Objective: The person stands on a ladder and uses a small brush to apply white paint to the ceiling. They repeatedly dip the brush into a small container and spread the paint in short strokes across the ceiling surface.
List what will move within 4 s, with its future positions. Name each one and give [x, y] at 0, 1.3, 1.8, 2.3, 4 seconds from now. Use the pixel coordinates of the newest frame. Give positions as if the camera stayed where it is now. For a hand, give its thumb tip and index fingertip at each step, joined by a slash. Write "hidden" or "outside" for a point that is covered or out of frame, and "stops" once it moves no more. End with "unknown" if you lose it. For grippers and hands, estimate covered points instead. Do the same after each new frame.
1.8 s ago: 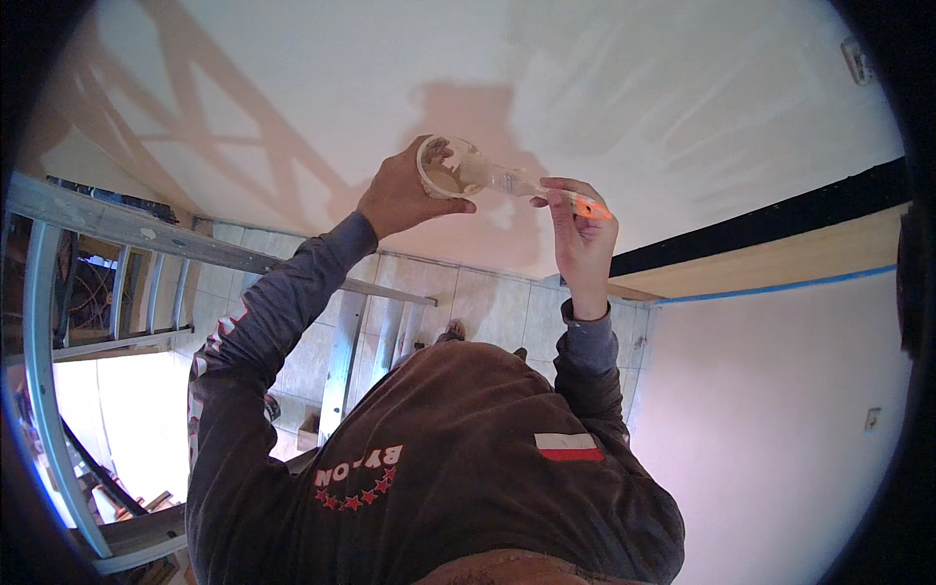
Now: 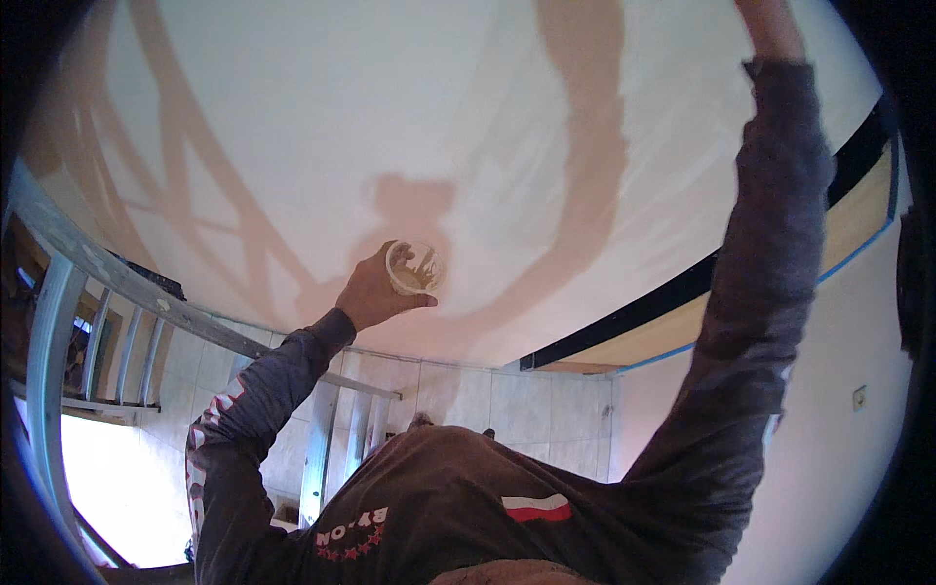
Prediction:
left hand: [424, 303]/[391, 246] [424, 306]/[392, 249] [423, 308]/[393, 254] [426, 309]/[398, 253] [430, 315]/[409, 259]
right hand: outside [478, 43]/[487, 46] unknown

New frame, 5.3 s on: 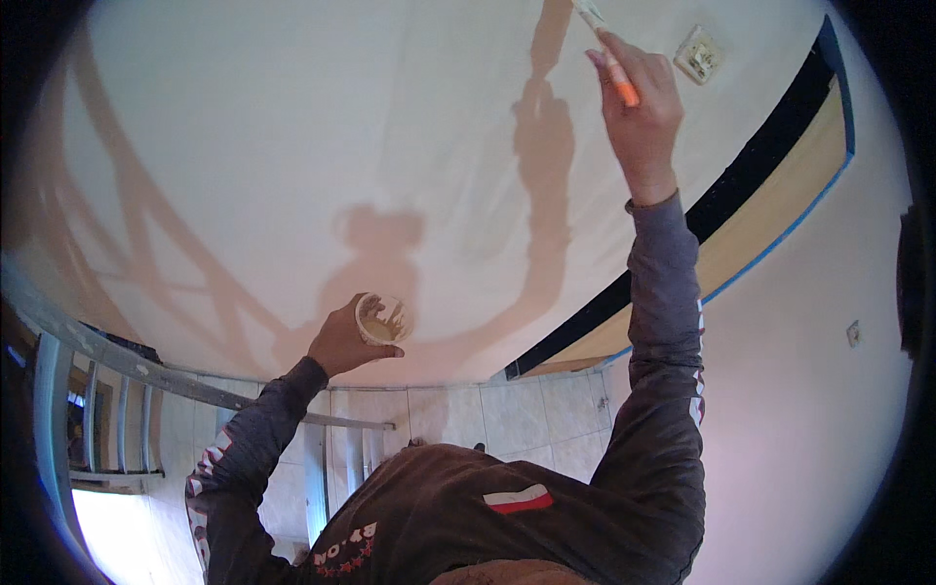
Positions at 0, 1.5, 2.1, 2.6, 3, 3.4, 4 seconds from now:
paintbrush with orange-tipped handle: [604, 39] [462, 296] [466, 230] [493, 169] [489, 286] [460, 302] [426, 287]
right hand: [585, 67]/[590, 43] [458, 302]/[458, 279] [464, 238]/[463, 227] [490, 177]/[494, 170] [500, 272]/[492, 275] [464, 293]/[459, 298] [417, 296]/[420, 291]

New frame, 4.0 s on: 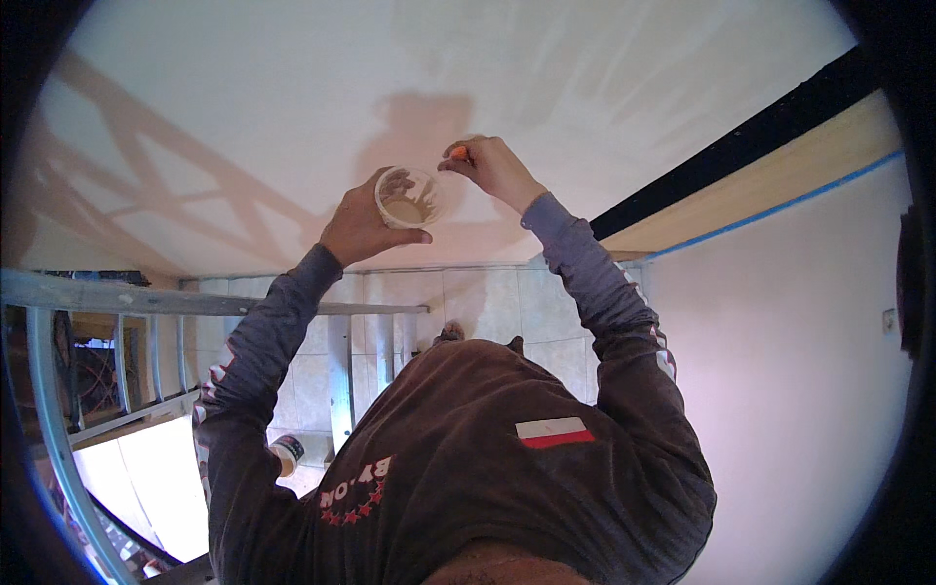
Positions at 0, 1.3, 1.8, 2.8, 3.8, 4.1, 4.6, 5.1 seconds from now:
small clear plastic paint cup: [407, 197] [405, 200] [400, 199] [396, 203] [384, 205] [379, 204] stops
paintbrush with orange-tipped handle: [455, 156] [460, 154] [517, 132] [659, 92] [545, 212] [564, 169] [555, 223] [593, 166]
left hand: [428, 238]/[404, 174] [427, 241]/[404, 174] [422, 239]/[400, 174] [415, 243]/[397, 178] [398, 244]/[393, 184] [393, 243]/[386, 182] [395, 246]/[388, 184] [381, 239]/[385, 182]
right hand: [444, 167]/[449, 161] [460, 159]/[455, 144] outside [656, 101]/[654, 87] [553, 206]/[542, 208] [572, 172]/[560, 171] [566, 220]/[556, 217] [602, 169]/[592, 164]

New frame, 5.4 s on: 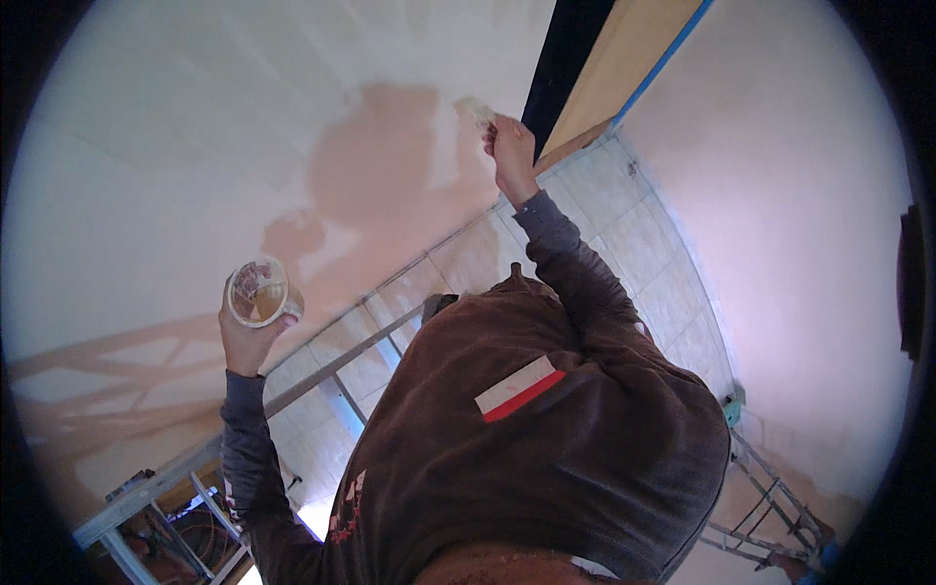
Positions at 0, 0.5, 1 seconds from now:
paintbrush with orange-tipped handle: [484, 120] [511, 95] [532, 123]
right hand: [496, 117]/[483, 119] [504, 91]/[503, 99] [529, 115]/[525, 125]

